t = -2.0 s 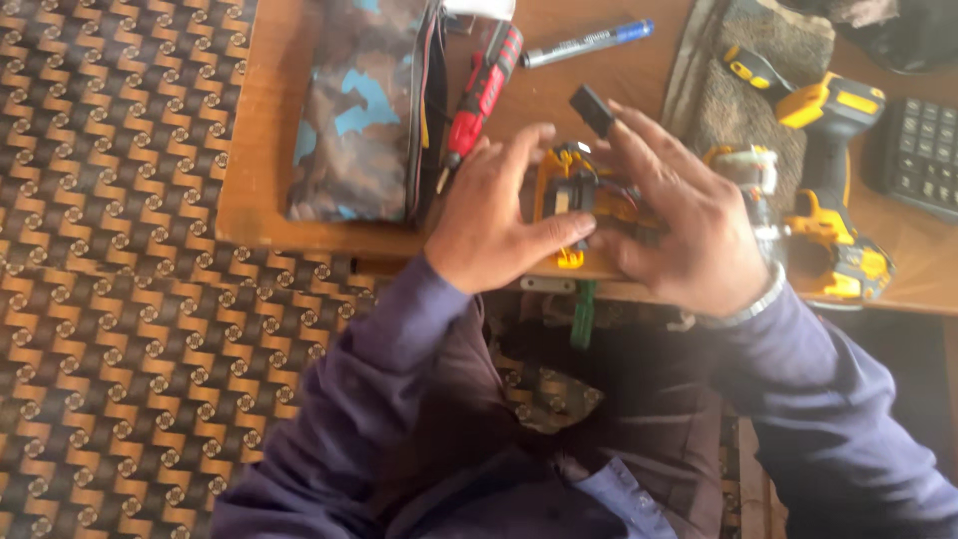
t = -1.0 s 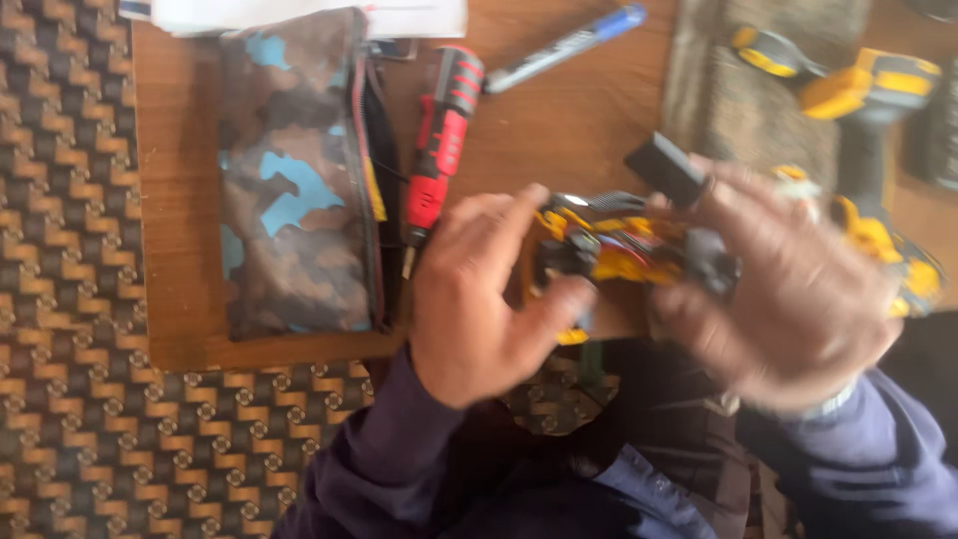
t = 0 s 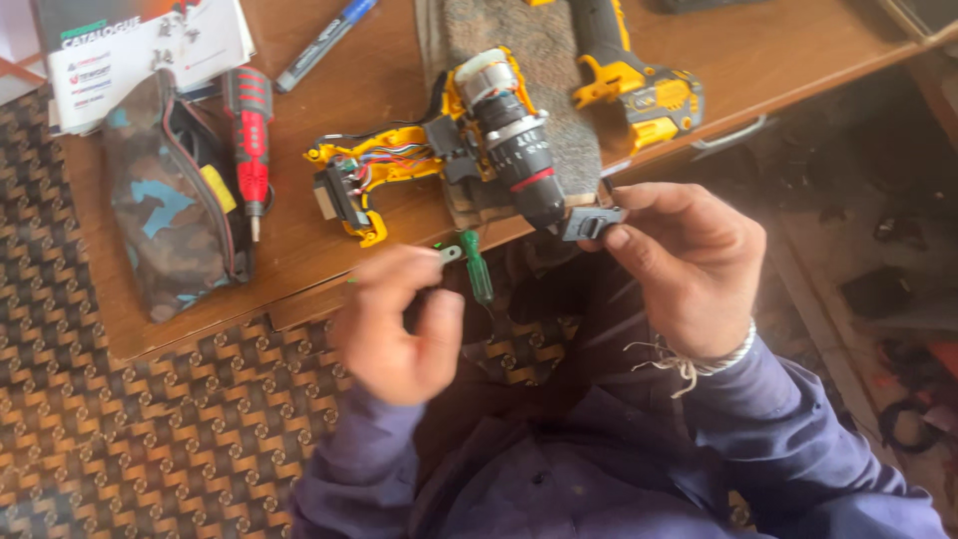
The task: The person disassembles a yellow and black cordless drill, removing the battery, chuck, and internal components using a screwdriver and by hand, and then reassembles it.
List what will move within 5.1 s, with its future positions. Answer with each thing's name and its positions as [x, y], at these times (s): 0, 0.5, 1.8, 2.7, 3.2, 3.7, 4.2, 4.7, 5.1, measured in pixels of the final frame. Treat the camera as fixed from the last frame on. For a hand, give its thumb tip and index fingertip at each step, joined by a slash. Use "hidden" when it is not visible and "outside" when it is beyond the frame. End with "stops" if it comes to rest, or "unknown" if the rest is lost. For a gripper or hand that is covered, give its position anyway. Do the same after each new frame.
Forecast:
cordless drill body with motor and chuck: [446, 147] [446, 147] [432, 166] [507, 141] [504, 109] [505, 114] [504, 118] stops
small black speed selector switch: [591, 223] [551, 270] [534, 183] [608, 149] [558, 130] [563, 117] stops
left hand: [445, 289]/[425, 263] [553, 276]/[549, 264] [460, 212]/[458, 205] [493, 204]/[516, 144] [474, 166]/[447, 152] [500, 215]/[458, 168] [494, 218]/[452, 157] [489, 212]/[457, 149] [485, 214]/[459, 143]
right hand: [615, 230]/[622, 197] [571, 292]/[574, 251] [532, 212]/[525, 170] [611, 181]/[625, 130] [555, 152]/[567, 107] [556, 143]/[570, 94] [550, 145]/[568, 100] stops

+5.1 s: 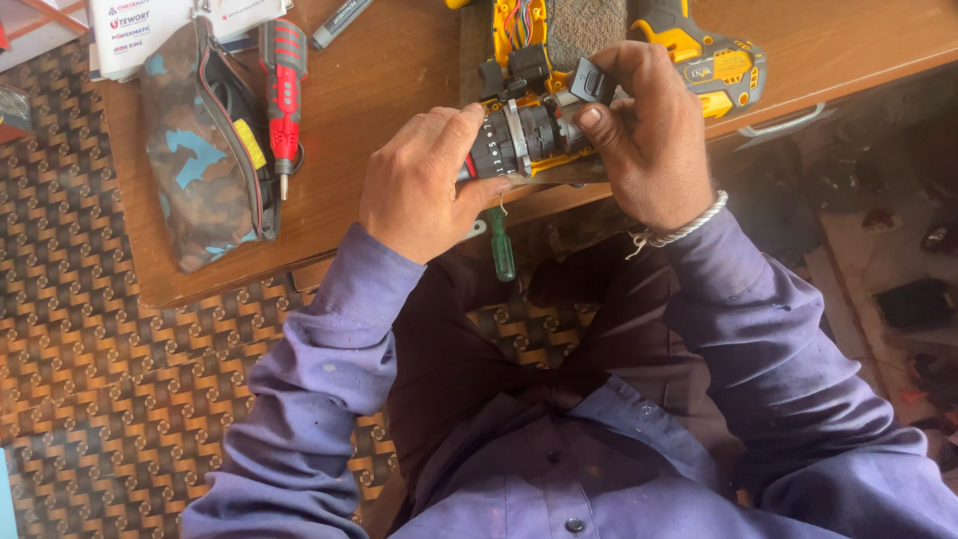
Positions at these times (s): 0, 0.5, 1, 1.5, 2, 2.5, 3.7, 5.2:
cordless drill body with motor and chuck: [527, 87] [527, 89] [527, 93] [534, 93] [528, 95] [525, 92] [519, 108] [518, 112]
small black speed selector switch: [593, 81] [590, 79] [587, 84] [595, 74] [568, 170] [559, 173] [541, 166] [545, 172]
left hand: [505, 186]/[479, 107] [514, 184]/[475, 95] [512, 189]/[505, 92] [508, 178]/[502, 85] [513, 181]/[483, 70] [509, 176]/[483, 94] [513, 197]/[475, 102] [532, 173]/[483, 107]
right hand: [573, 107]/[602, 68] [573, 106]/[601, 70] [568, 111]/[600, 72] [585, 101]/[605, 66] [588, 179]/[588, 151] [580, 170]/[590, 163] [562, 161]/[566, 143] [567, 159]/[554, 151]

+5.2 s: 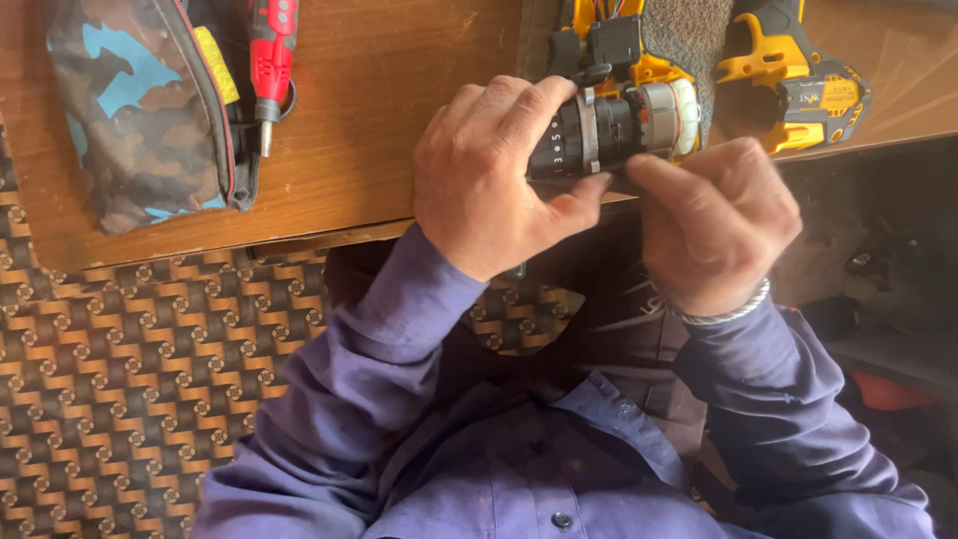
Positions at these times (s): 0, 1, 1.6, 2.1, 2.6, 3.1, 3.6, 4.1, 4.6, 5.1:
cordless drill body with motor and chuck: [614, 97] [612, 88] [617, 89] [623, 90] [635, 91] [634, 72] [650, 86] [605, 142] [595, 135] [597, 133]
yellow and black drill housing half: [790, 75] [790, 75] [790, 75] [790, 75] [790, 75] [790, 75] [855, 31] [654, 18] stops
small black speed selector switch: [620, 178] [624, 151] [624, 151] [635, 154] [641, 162] hidden hidden hidden hidden hidden
left hand: [605, 175]/[572, 81] [568, 161]/[575, 64] [566, 161]/[579, 66] [577, 168]/[591, 70] [612, 188]/[597, 81] [621, 162]/[579, 78] [586, 191]/[546, 73] [563, 173]/[538, 77] [567, 176]/[536, 85] [570, 174]/[535, 95]
right hand: [645, 163]/[642, 157] [657, 201]/[678, 167] [559, 270]/[583, 219] [594, 233]/[640, 165] [640, 246]/[669, 196] [856, 156]/[948, 85] [846, 165]/[941, 87] [627, 177]/[745, 69] [609, 188]/[713, 79] [614, 184]/[717, 83]

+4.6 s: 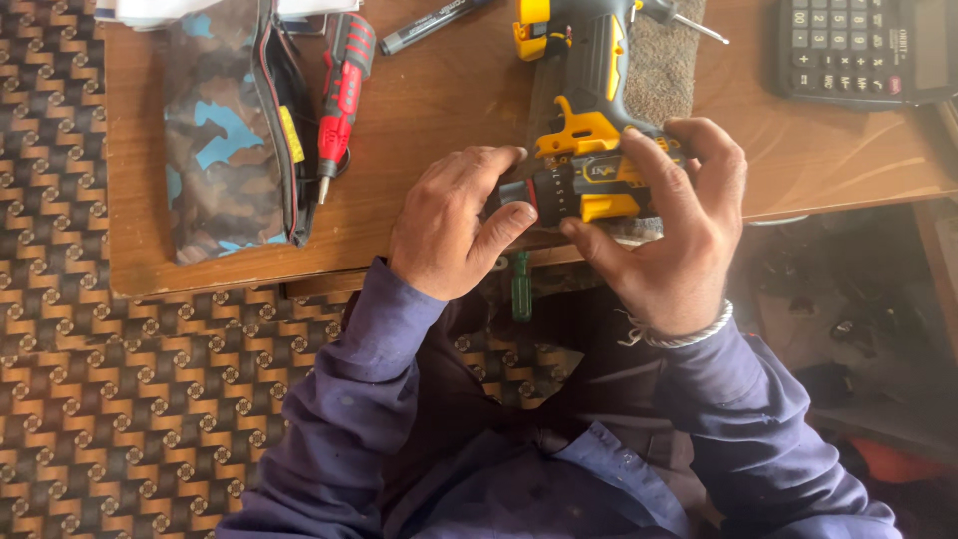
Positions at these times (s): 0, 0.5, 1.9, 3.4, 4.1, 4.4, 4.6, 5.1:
cordless drill body with motor and chuck: [557, 183] [559, 183] [579, 148] [553, 184] [556, 188] [558, 190] [552, 186] [546, 185]
yellow and black drill housing half: [596, 108] [597, 109] [607, 92] [523, 162] [528, 164] [528, 168] [523, 164] [515, 163]
left hand: [535, 208]/[514, 150] [538, 208]/[514, 158] [604, 52]/[596, 90] [442, 236]/[344, 117] [460, 243]/[362, 127] [460, 242]/[372, 114] [455, 240]/[376, 117] [446, 241]/[390, 117]
right hand: [572, 227]/[633, 141] [577, 224]/[640, 146] [585, 219]/[673, 136] [634, 208]/[638, 115] [630, 221]/[643, 115] [634, 218]/[641, 124] [625, 215]/[632, 146] [623, 218]/[615, 127]

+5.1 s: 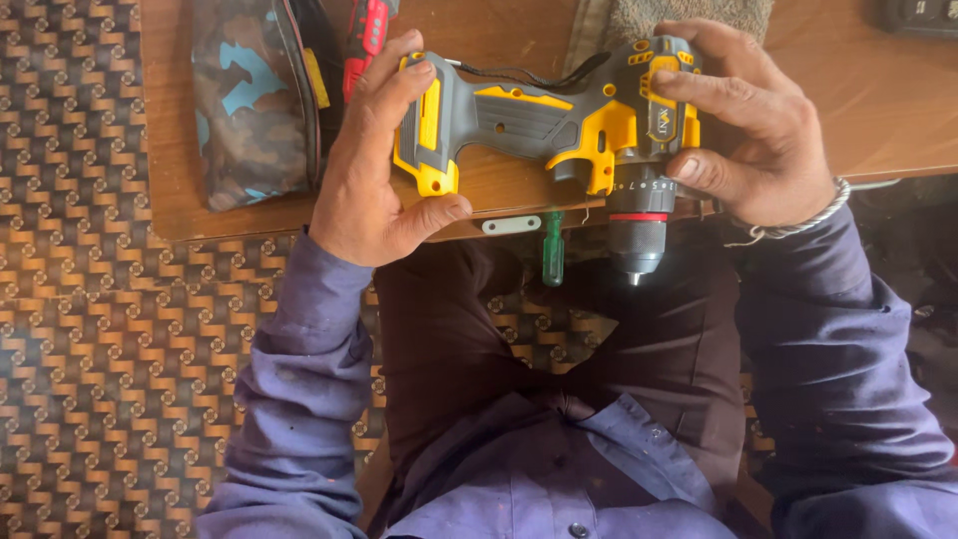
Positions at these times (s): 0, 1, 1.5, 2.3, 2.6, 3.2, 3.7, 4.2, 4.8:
cordless drill body with motor and chuck: [581, 147] [582, 144] [579, 157] [597, 180] [583, 175] [586, 174] [553, 159] [646, 303] [587, 412]
yellow and black drill housing half: [548, 123] [548, 120] [542, 136] [563, 166] [549, 164] [554, 160] [540, 144] [630, 316] [587, 431]
left hand: [473, 208]/[416, 76] [428, 148]/[413, 49] [415, 113]/[434, 93] [435, 182]/[431, 127] [430, 180]/[420, 126] [452, 153]/[430, 114] [552, 142]/[508, 148] [583, 323]/[555, 275] [599, 463]/[587, 378]
right hand: [665, 181]/[660, 81] [666, 171]/[654, 95] [661, 190]/[654, 110] [684, 159]/[672, 102] [677, 156]/[661, 102] [679, 125]/[656, 93] [723, 83]/[711, 45] [739, 354]/[696, 243] [606, 466]/[596, 374]

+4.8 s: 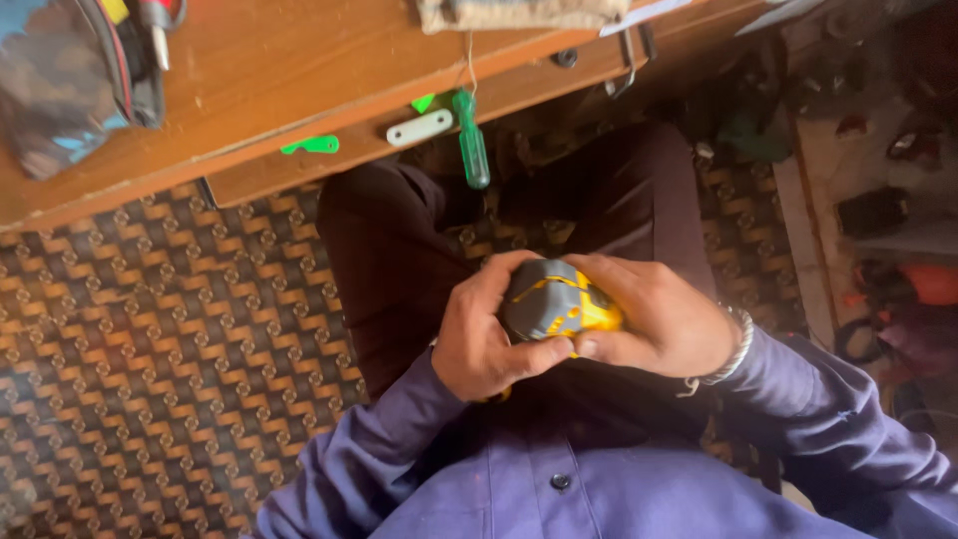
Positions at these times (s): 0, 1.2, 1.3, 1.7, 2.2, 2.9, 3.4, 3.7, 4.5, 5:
cordless drill body with motor and chuck: [554, 299] [515, 318] [514, 317] [512, 317] [511, 306] [506, 299] [509, 296] [515, 303] [514, 308] [524, 317]
yellow and black drill housing half: [557, 319] [511, 340] [510, 340] [507, 338] [505, 319] [497, 315] [492, 310] [500, 322] [501, 327] [513, 335]
small black speed selector switch: hidden [543, 308] [542, 307] [537, 307] [532, 295] [524, 292] [518, 289] [529, 297] [527, 302] [542, 314]
left hand: [571, 348]/[550, 264] [542, 361]/[508, 276] [539, 361]/[507, 275] [545, 358]/[504, 273] [534, 325]/[496, 268] [515, 333]/[490, 260] [523, 308]/[481, 258] [547, 340]/[498, 268] [540, 342]/[494, 270] [550, 355]/[516, 278]
right hand: [579, 350]/[561, 258] [539, 355]/[525, 270] [537, 360]/[525, 271] [524, 383]/[518, 270] [515, 354]/[516, 265] [519, 376]/[521, 259] [552, 371]/[529, 252] [547, 341]/[528, 282] [536, 366]/[541, 283] [547, 388]/[528, 250]

